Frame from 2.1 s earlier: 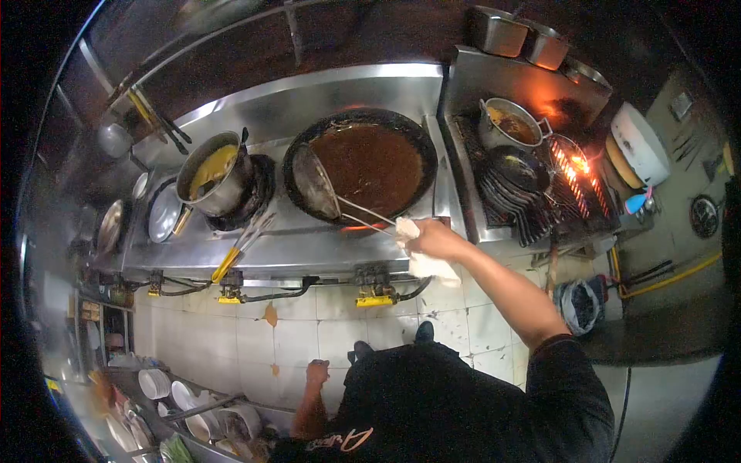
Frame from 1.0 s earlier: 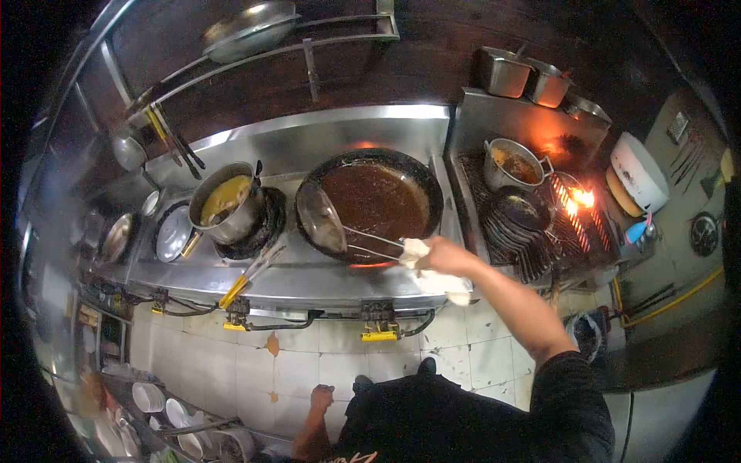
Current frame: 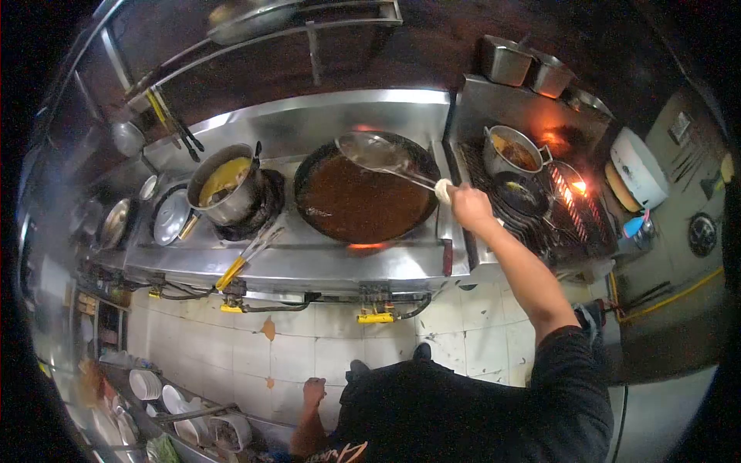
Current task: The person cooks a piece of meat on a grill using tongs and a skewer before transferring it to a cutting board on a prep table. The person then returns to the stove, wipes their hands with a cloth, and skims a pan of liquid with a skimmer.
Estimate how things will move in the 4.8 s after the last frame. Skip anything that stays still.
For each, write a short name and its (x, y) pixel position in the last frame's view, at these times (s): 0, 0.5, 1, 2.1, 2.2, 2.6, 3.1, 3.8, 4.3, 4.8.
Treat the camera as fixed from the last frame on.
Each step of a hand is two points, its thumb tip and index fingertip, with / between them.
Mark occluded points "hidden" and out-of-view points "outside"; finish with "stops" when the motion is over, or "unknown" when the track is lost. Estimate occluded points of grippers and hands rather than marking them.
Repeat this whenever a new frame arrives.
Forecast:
fine mesh skimmer with wire handle: (376, 155) (355, 197) (393, 167) (396, 179) (380, 180) (329, 203) (369, 163) (326, 201) (359, 162) (341, 181)
white cloth: (445, 191) (440, 254) (456, 210) (463, 226) (456, 230) (414, 264) (436, 201) (414, 266) (420, 196) (440, 251)
right hand: (455, 205)/(452, 198) (436, 243)/(437, 238) (467, 219)/(463, 212) (472, 233)/(471, 228) (467, 239)/(465, 232) (407, 249)/(407, 242) (444, 212)/(444, 206) (400, 248)/(401, 241) (429, 205)/(429, 202) (435, 236)/(432, 229)

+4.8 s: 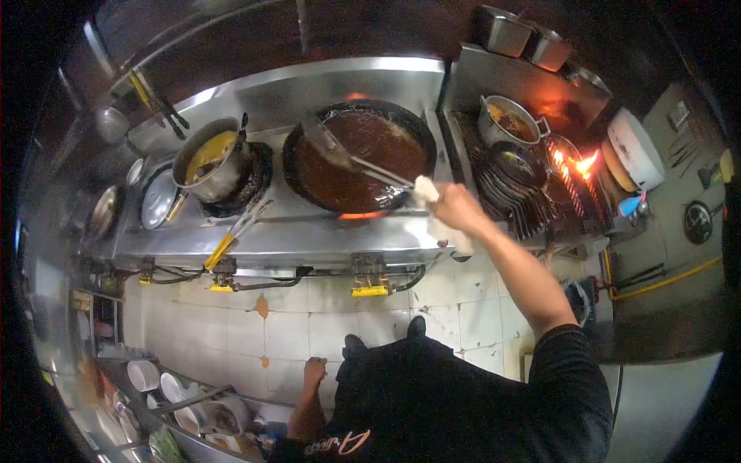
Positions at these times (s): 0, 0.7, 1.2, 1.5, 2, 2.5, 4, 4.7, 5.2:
fine mesh skimmer with wire handle: (331, 147) (373, 140) (341, 159) (361, 171) (393, 146) (400, 151) (492, 77) (339, 154) (365, 130)
white cloth: (438, 220) (441, 182) (451, 235) (443, 208) (466, 197) (474, 210) (503, 195) (410, 182) (438, 170)
left hand: (324, 362)/(323, 364) (323, 366)/(323, 367) (325, 358)/(324, 360) (325, 357)/(322, 358) (323, 362)/(321, 361) (323, 349)/(322, 355) (333, 350)/(328, 351) (321, 373)/(321, 364) (323, 361)/(322, 365)
right hand: (432, 204)/(428, 196) (453, 190)/(452, 188) (444, 216)/(443, 209) (451, 219)/(451, 212) (476, 208)/(473, 197) (484, 220)/(480, 209) (507, 175)/(502, 172) (414, 190)/(416, 184) (450, 180)/(447, 172)

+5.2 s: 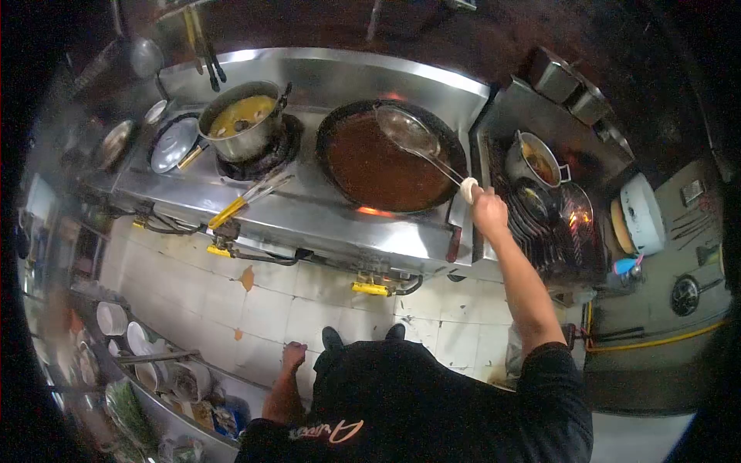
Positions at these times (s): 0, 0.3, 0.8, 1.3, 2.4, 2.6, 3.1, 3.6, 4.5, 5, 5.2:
fine mesh skimmer with wire handle: (410, 133) (365, 151) (408, 151) (379, 152) (417, 130) (385, 139) (400, 151) (426, 134) (420, 147) (433, 151) (444, 170)
white cloth: (469, 190) (457, 240) (476, 206) (470, 237) (474, 187) (468, 235) (464, 233) (486, 197) (480, 213) (485, 220) (491, 225)
left hand: (303, 348)/(301, 351) (307, 343)/(305, 343) (305, 352)/(303, 351) (307, 345)/(306, 345) (306, 347)/(304, 351) (307, 346)/(304, 342) (304, 350)/(299, 346) (307, 348)/(302, 346) (301, 344)/(298, 345) (326, 334)/(323, 324) (407, 330)/(402, 321)
right hand: (477, 202)/(477, 193) (451, 225)/(448, 218) (484, 216)/(483, 211) (468, 231)/(466, 220) (484, 200)/(482, 192) (466, 222)/(465, 213) (468, 221)/(467, 217) (496, 209)/(493, 200) (488, 225)/(487, 216) (492, 233)/(491, 220) (497, 236)/(495, 225)

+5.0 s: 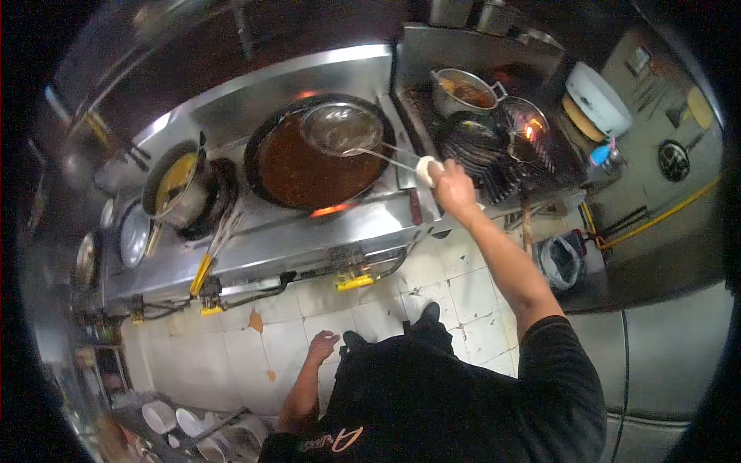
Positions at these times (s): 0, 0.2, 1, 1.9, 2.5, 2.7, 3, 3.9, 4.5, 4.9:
fine mesh skimmer with wire handle: (345, 131) (362, 144) (422, 138) (596, 72) (525, 61) (445, 109) (285, 162) (334, 119) (290, 171) (316, 131)
white cloth: (426, 171) (435, 174) (473, 165) (588, 142) (544, 176) (493, 176) (398, 219) (405, 153) (389, 232) (400, 168)
large wire spider strainer with wooden handle: (523, 130) (523, 130) (532, 128) (538, 67) (477, 0) outside (254, 26) (211, 95) (249, 72) (267, 71)
left hand: (337, 341)/(331, 334) (404, 307)/(398, 300) (526, 224)/(524, 225) (514, 186)/(509, 183) (488, 215)/(478, 200) (435, 255)/(423, 235) (330, 308)/(318, 291) (284, 322)/(279, 310) (294, 311)/(289, 297) (301, 311)/(296, 298)
right hand: (438, 181)/(432, 169) (445, 182)/(440, 172) (483, 175)/(478, 163) (592, 129)/(589, 128) (545, 163)/(541, 152) (493, 169)/(489, 163) (382, 207)/(375, 199) (417, 158)/(414, 155) (377, 217)/(373, 209) (411, 176)/(409, 173)

